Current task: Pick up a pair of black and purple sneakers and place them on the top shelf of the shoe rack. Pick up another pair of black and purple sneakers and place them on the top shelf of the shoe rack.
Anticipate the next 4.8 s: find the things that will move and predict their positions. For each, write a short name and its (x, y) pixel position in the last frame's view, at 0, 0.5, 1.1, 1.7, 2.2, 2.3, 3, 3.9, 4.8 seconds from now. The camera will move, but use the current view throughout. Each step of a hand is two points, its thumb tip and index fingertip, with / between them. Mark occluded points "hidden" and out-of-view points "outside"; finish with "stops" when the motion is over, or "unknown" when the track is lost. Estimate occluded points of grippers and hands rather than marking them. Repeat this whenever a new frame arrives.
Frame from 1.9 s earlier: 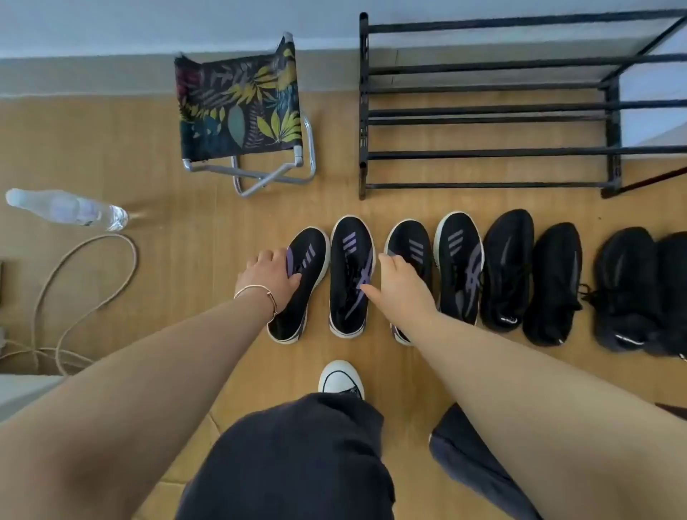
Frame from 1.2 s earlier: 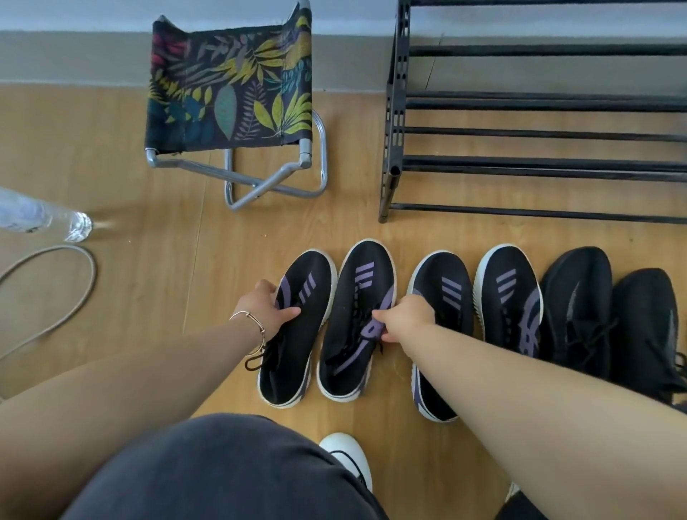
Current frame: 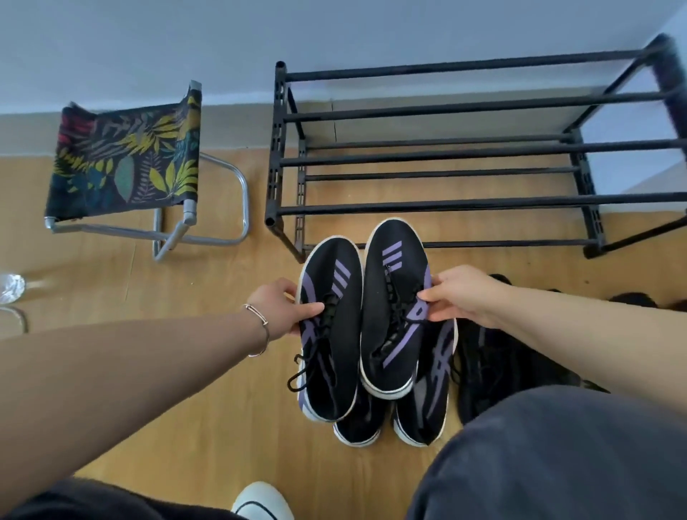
black and purple sneaker: (330, 327) (364, 265) (369, 266) (368, 269) (356, 180) (356, 179) (365, 214) stops
black and purple sneaker: (393, 308) (422, 271) (431, 271) (431, 270) (415, 176) (414, 173) (437, 214) stops
black and purple sneaker: (363, 413) (363, 413) (363, 413) (363, 413) (363, 413) (363, 413) (363, 413) (369, 367) (383, 354)
black and purple sneaker: (427, 381) (427, 381) (427, 381) (427, 381) (427, 381) (427, 381) (427, 381) (420, 357) (447, 315)
left hand: (319, 304)/(298, 296) (346, 246)/(333, 246) (347, 281)/(327, 285) (356, 320)/(339, 310) (339, 235)/(324, 226) (337, 232)/(322, 225) (372, 320)/(347, 286) (351, 364)/(333, 356) (350, 342)/(336, 329)
right hand: (420, 298)/(415, 295) (438, 257)/(436, 257) (435, 302)/(448, 288) (422, 332)/(434, 296) (410, 244)/(421, 218) (410, 244)/(420, 218) (417, 328)/(426, 290) (431, 367)/(454, 339) (470, 345)/(471, 319)

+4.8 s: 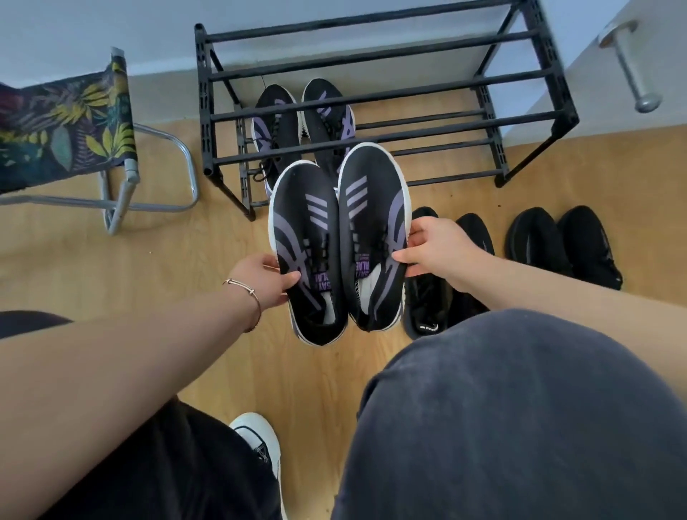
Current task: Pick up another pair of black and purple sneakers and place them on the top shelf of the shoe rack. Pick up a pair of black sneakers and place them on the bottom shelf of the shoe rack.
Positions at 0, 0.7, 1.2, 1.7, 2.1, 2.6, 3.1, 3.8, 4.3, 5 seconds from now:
black and purple sneaker: (307, 252) (273, 114) (271, 122) (270, 117) (251, 83) (247, 77) (261, 94) stops
black and purple sneaker: (374, 236) (346, 99) (342, 107) (339, 101) (317, 68) stops
black sneaker: (427, 295) (427, 295) (427, 295) (427, 295) (427, 295) (427, 295) (427, 295) (427, 295) (430, 275) (432, 256)
left hand: (298, 274)/(285, 265) (254, 122)/(247, 120) (234, 114)/(253, 141) (297, 194)/(244, 140) (275, 150)/(229, 100) (267, 146)/(222, 89) (354, 136)/(353, 69) (447, 250)/(420, 209) (437, 272)/(397, 257) (424, 253)/(396, 234)
right hand: (394, 257)/(394, 238) (367, 109)/(368, 104) (379, 94)/(369, 91) (333, 180)/(363, 103) (310, 141)/(330, 79) (309, 137)/(327, 74) (415, 152)/(434, 79) (477, 271)/(507, 238) (471, 284)/(496, 287) (474, 276)/(490, 279)

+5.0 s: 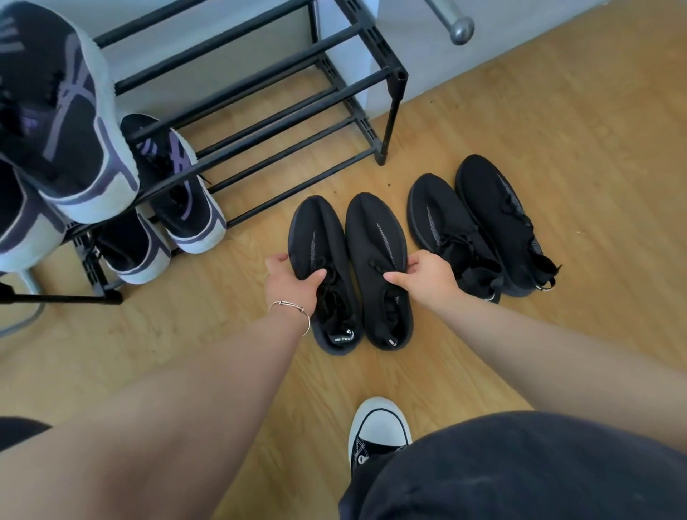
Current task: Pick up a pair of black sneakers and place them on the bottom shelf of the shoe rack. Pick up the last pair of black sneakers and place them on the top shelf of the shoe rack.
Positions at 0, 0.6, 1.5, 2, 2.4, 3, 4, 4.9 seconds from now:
black sneaker: (324, 274) (291, 205) (289, 203) (286, 185) (262, 145) (256, 137) (247, 132) (247, 132)
black sneaker: (379, 270) (342, 190) (339, 186) (335, 167) (312, 126) (301, 114) (294, 112) (294, 112)
black sneaker: (452, 238) (452, 238) (452, 238) (452, 238) (452, 238) (452, 238) (452, 238) (466, 245)
left hand: (321, 270)/(286, 258) (278, 203)/(250, 199) (330, 276)/(286, 256) (321, 244)/(282, 235) (296, 198)/(265, 200) (293, 189)/(259, 194) (369, 209)/(341, 169) (460, 248)/(427, 257)
right hand: (384, 274)/(403, 270) (348, 190)/(361, 184) (348, 261)/(378, 210) (346, 230)/(367, 191) (323, 185)/(343, 150) (315, 173)/(337, 135) (417, 209)/(434, 169) (501, 237)/(515, 221)

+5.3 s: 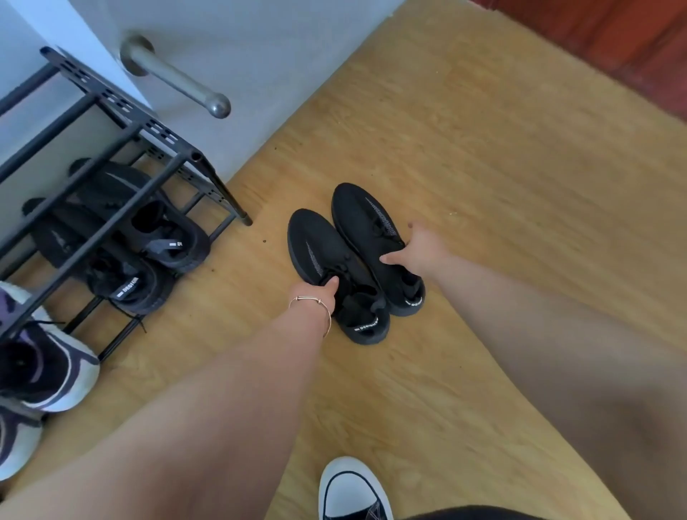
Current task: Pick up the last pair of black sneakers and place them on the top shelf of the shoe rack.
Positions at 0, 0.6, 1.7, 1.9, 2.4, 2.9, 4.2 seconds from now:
black sneaker: (337, 276) (318, 275) (90, 316) outside outside outside outside
black sneaker: (378, 249) (371, 247) (268, 206) (207, 182) (105, 164) (108, 183) (57, 150)
left hand: (338, 277)/(322, 293) (314, 275)/(306, 292) (141, 291)/(145, 298) (69, 277)/(71, 293) outside outside (25, 263)/outside
right hand: (381, 259)/(407, 232) (380, 258)/(396, 249) (259, 244)/(283, 209) (182, 212)/(201, 175) (52, 169)/(65, 148) (33, 154)/(67, 165) (73, 223)/(36, 132)

